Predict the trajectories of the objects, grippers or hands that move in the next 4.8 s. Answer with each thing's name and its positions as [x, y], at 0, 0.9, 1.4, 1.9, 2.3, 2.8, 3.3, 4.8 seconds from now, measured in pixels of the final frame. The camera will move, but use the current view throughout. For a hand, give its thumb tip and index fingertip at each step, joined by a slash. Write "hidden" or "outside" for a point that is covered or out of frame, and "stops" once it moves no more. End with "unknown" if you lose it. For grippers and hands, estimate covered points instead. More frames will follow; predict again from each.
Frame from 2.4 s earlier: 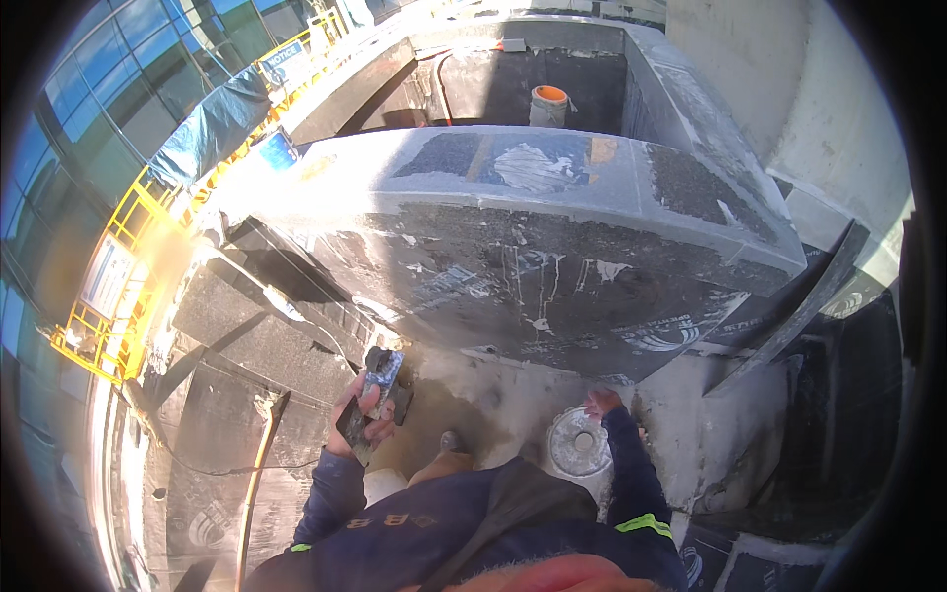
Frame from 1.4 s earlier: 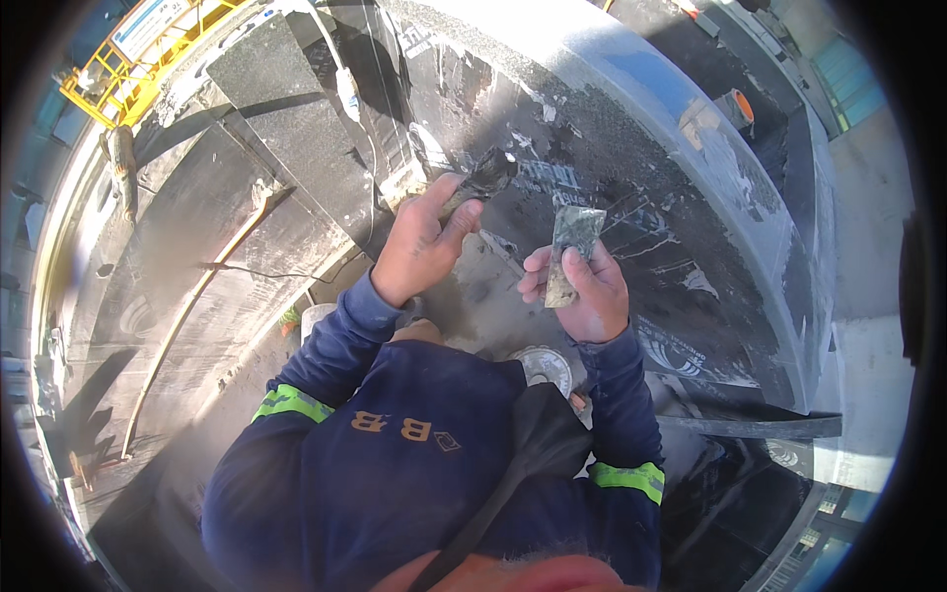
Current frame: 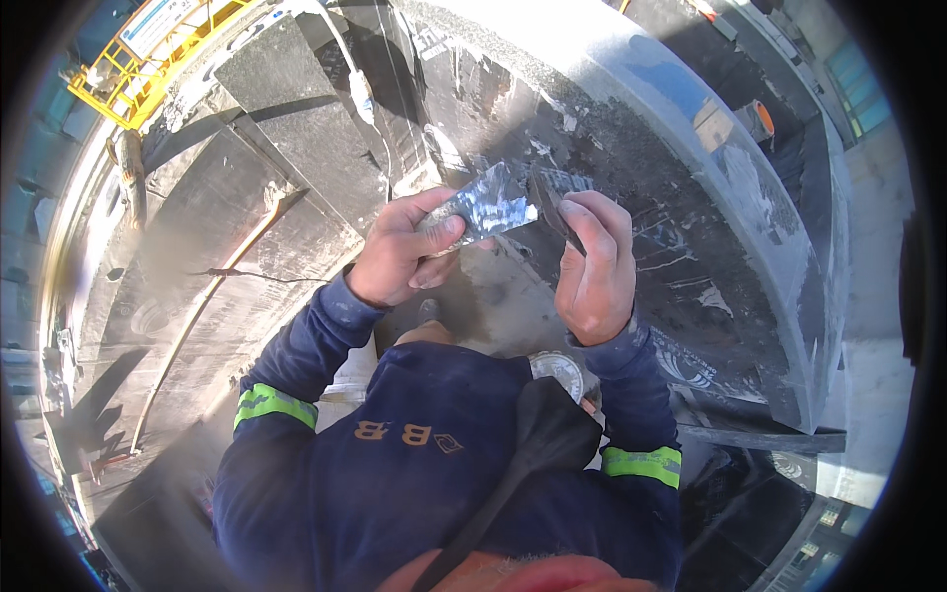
metal putty knife with shiny blade: [476, 209] [521, 236] [507, 221] [462, 213] [408, 153] [436, 121] [431, 102] [448, 82]
metal putty knife with dark-coated blade: [555, 212] [596, 243] [608, 261] [668, 55] outside [485, 121] [472, 93] [519, 90]
left hand: [459, 220]/[478, 206] [503, 242]/[524, 222] [487, 234]/[508, 218] [455, 229]/[462, 206] [402, 169]/[416, 149] [427, 135]/[444, 115] [428, 116]/[442, 96] [430, 107]/[444, 73]
right hand: [575, 238]/[568, 203] [628, 245]/[595, 222] [631, 266]/[611, 256] [663, 37]/[693, 19] outside [487, 147]/[491, 119] [474, 125]/[477, 99] [532, 93]/[531, 97]

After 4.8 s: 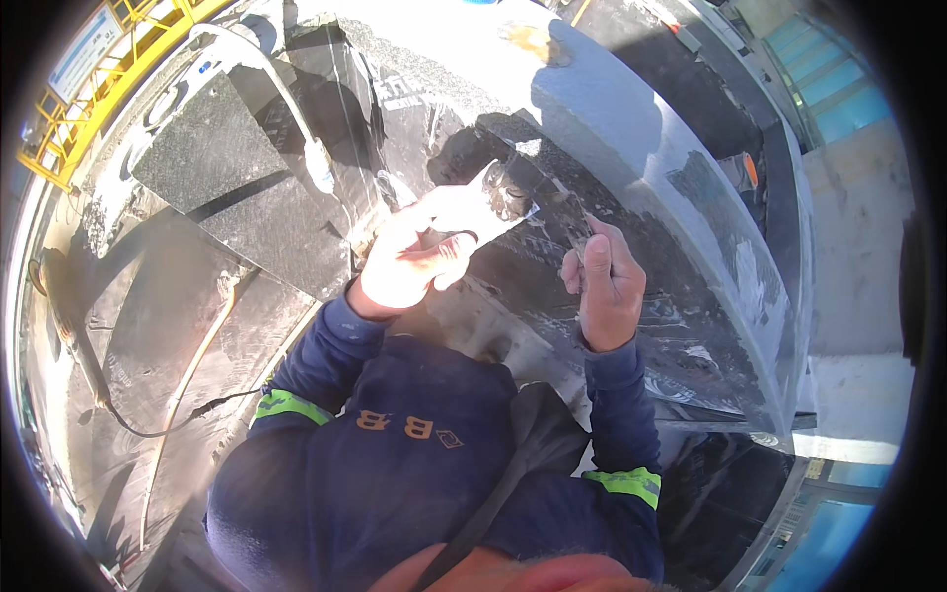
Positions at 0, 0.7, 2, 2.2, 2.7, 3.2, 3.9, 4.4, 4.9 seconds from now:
metal putty knife with shiny blade: [482, 209] [491, 209] [531, 227] [541, 232] [552, 207] [643, 270] [666, 317] [683, 334] [672, 321]
metal putty knife with dark-coated blade: [565, 216] [551, 232] [609, 231] [587, 250] [639, 250] [679, 295] [719, 337] [703, 346] [709, 343]
left hand: [463, 246]/[474, 192] [479, 227]/[503, 202] [508, 251]/[529, 217] [515, 255]/[539, 221] [535, 236]/[550, 201] [618, 286]/[650, 260] [659, 331]/[671, 299] [674, 347]/[687, 319] [665, 339]/[674, 310]
right hand: [590, 234]/[572, 218] [584, 227]/[556, 222] [605, 263]/[615, 234] [586, 270]/[595, 244] [647, 271]/[638, 254] [690, 309]/[676, 289] [710, 361]/[736, 349] [688, 365]/[705, 347] [694, 385]/[712, 359]

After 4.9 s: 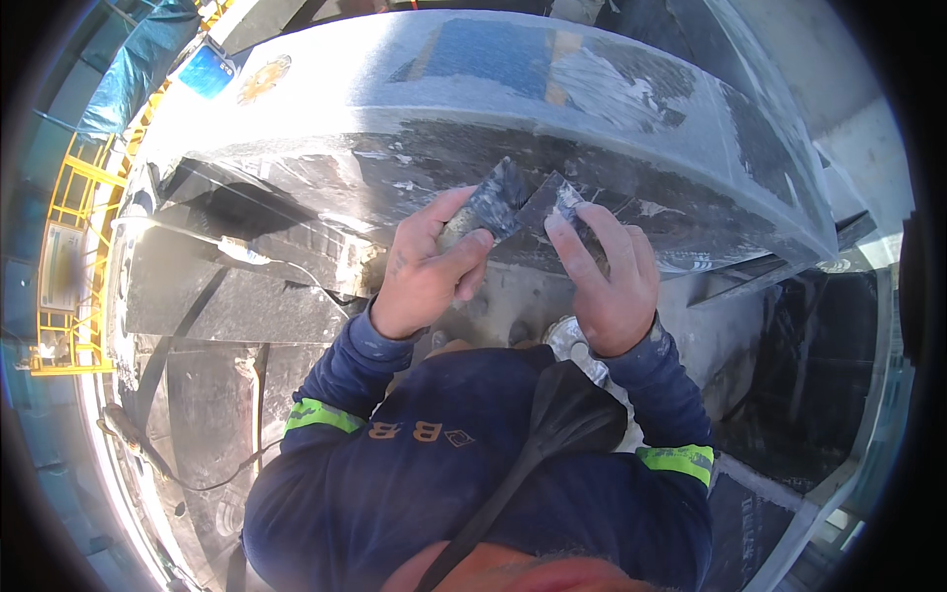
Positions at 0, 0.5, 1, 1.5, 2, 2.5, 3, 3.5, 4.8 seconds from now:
metal putty knife with shiny blade: [484, 212] [486, 219] [489, 219] [503, 209] [520, 206] [522, 222] [530, 232] [507, 206] [512, 225]
metal putty knife with dark-coated blade: [558, 206] [540, 206] [545, 208] [581, 214] [580, 225] [582, 241] [583, 222] [603, 247] [637, 246]
left hand: [479, 237]/[488, 196] [484, 245]/[495, 206] [478, 245]/[497, 198] [484, 238]/[497, 186] [506, 226]/[521, 191] [508, 239]/[533, 217] [512, 256]/[536, 214] [506, 236]/[508, 191] [505, 255]/[518, 215]
right hand: [585, 267]/[564, 223] [564, 257]/[543, 216] [577, 236]/[559, 199] [592, 237]/[586, 201] [589, 247]/[577, 217] [610, 254]/[591, 214] [606, 264]/[601, 228] [616, 267]/[610, 236] [630, 270]/[629, 231]

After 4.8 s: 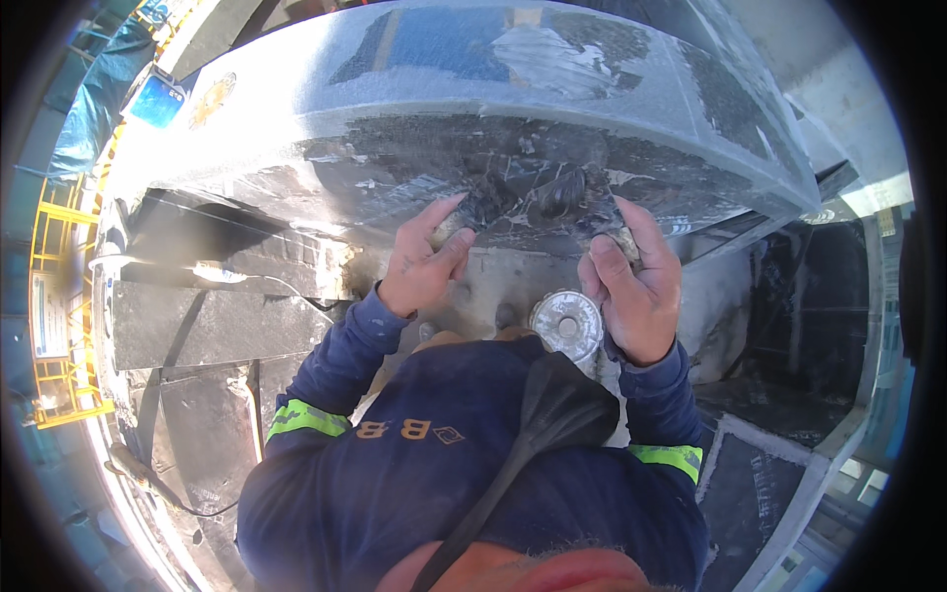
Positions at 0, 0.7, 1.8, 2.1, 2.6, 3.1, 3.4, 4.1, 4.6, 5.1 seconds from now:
metal putty knife with shiny blade: [471, 212] [489, 216] [479, 210] [480, 204] [501, 211] [496, 189] [505, 182] [491, 201] [520, 219] [439, 193]
metal putty knife with dark-coated blade: [601, 219] [597, 209] [562, 193] [589, 197] [600, 206] [627, 194] [569, 214] [627, 210] [613, 215] [550, 221]
left hand: [467, 243]/[477, 201] [475, 240]/[491, 198] [466, 239]/[476, 203] [470, 232]/[478, 195] [482, 235]/[498, 194] [479, 222]/[493, 181] [487, 213]/[494, 170] [468, 229]/[483, 190] [495, 244]/[514, 200] [426, 207]/[433, 188]
right hand: [595, 245]/[591, 204] [601, 253]/[591, 214] [578, 225]/[558, 190] [595, 219]/[593, 186] [616, 224]/[599, 188] [634, 216]/[620, 187] [603, 211]/[572, 210] [626, 240]/[620, 201] [620, 241]/[618, 205] [547, 258]/[558, 214]

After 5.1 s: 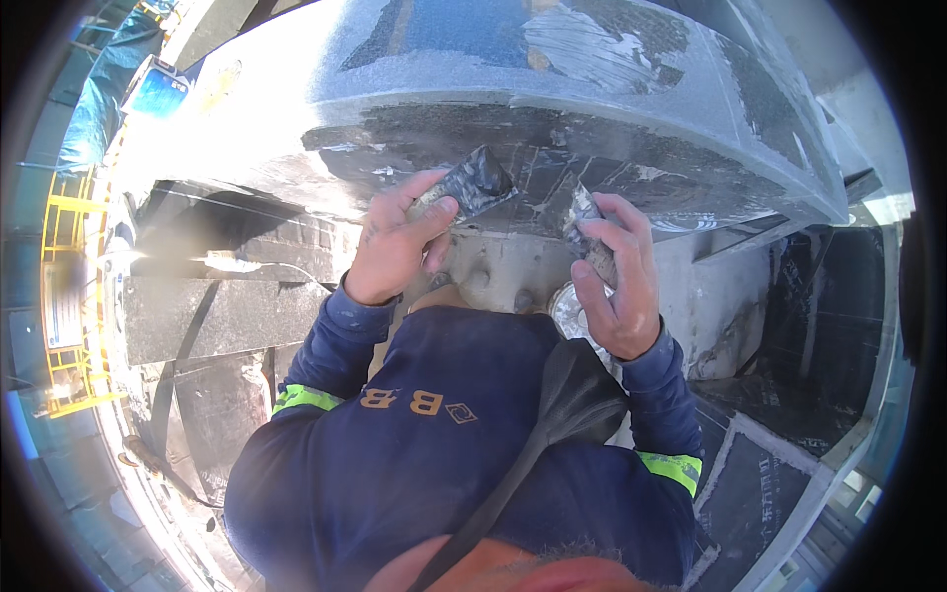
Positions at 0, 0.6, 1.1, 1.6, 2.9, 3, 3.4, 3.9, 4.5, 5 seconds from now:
metal putty knife with shiny blade: [465, 188] [360, 170] [314, 190] [310, 190] [296, 183] [295, 187] stops
metal putty knife with dark-coated blade: [584, 225] [465, 217] [534, 167] [530, 151] [603, 171] [527, 156] [509, 120] [507, 118] [514, 138] [517, 129]
left hand: [451, 204]/[457, 182] [344, 184]/[369, 161] [293, 200]/[312, 173] [290, 198]/[308, 178] [277, 190]/[296, 171] [275, 194]/[295, 174] [270, 197]/[290, 179] stops
right hand: [579, 264]/[593, 218] [466, 252]/[478, 208] [533, 187]/[552, 149] [486, 148]/[556, 150] [584, 160]/[645, 183] [500, 140]/[558, 147] [476, 118]/[522, 115] [478, 113]/[520, 112] [488, 138]/[529, 130] [495, 127]/[534, 120]

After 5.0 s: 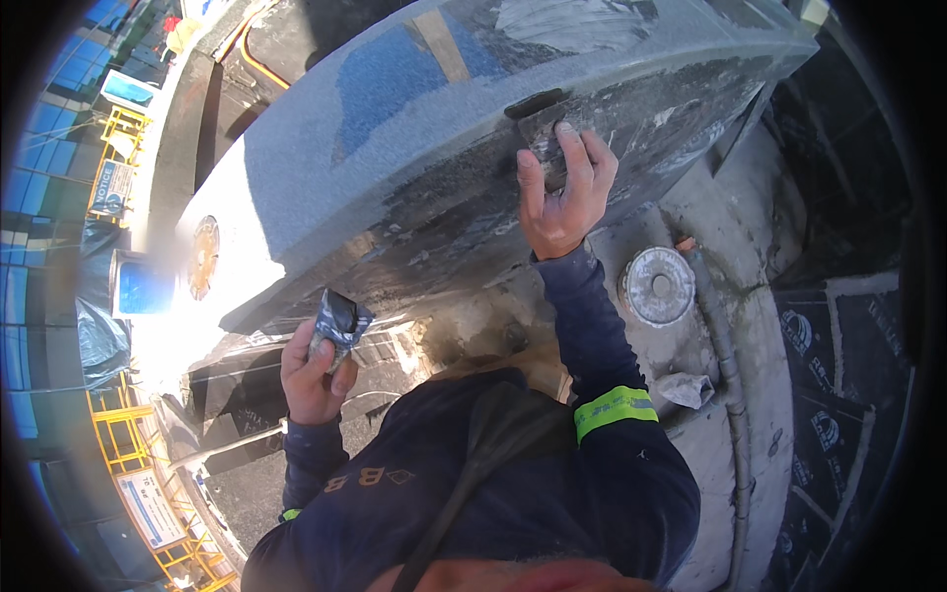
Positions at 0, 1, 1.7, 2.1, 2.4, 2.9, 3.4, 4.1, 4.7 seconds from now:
metal putty knife with shiny blade: [337, 327] [342, 324] [376, 328] [371, 330] [359, 332] [364, 321] [368, 320] [348, 337] [342, 338]
metal putty knife with dark-coated blade: [545, 141] [563, 120] [580, 173] [559, 115] [520, 133] [588, 169] [535, 127] [526, 159] [514, 164]
left hand: [322, 344]/[330, 314] [326, 338]/[336, 310] [358, 346]/[369, 316] [358, 345]/[367, 317] [347, 347]/[353, 319] [350, 337]/[357, 309] [352, 333]/[363, 308] [334, 347]/[343, 323] [329, 350]/[337, 325]
right hand: [520, 151]/[558, 122] [537, 136]/[568, 128] [600, 170]/[581, 158] [556, 127]/[560, 132] [498, 151]/[520, 150] [573, 191]/[586, 165] [516, 140]/[540, 145] [490, 177]/[539, 140] [484, 174]/[527, 139]

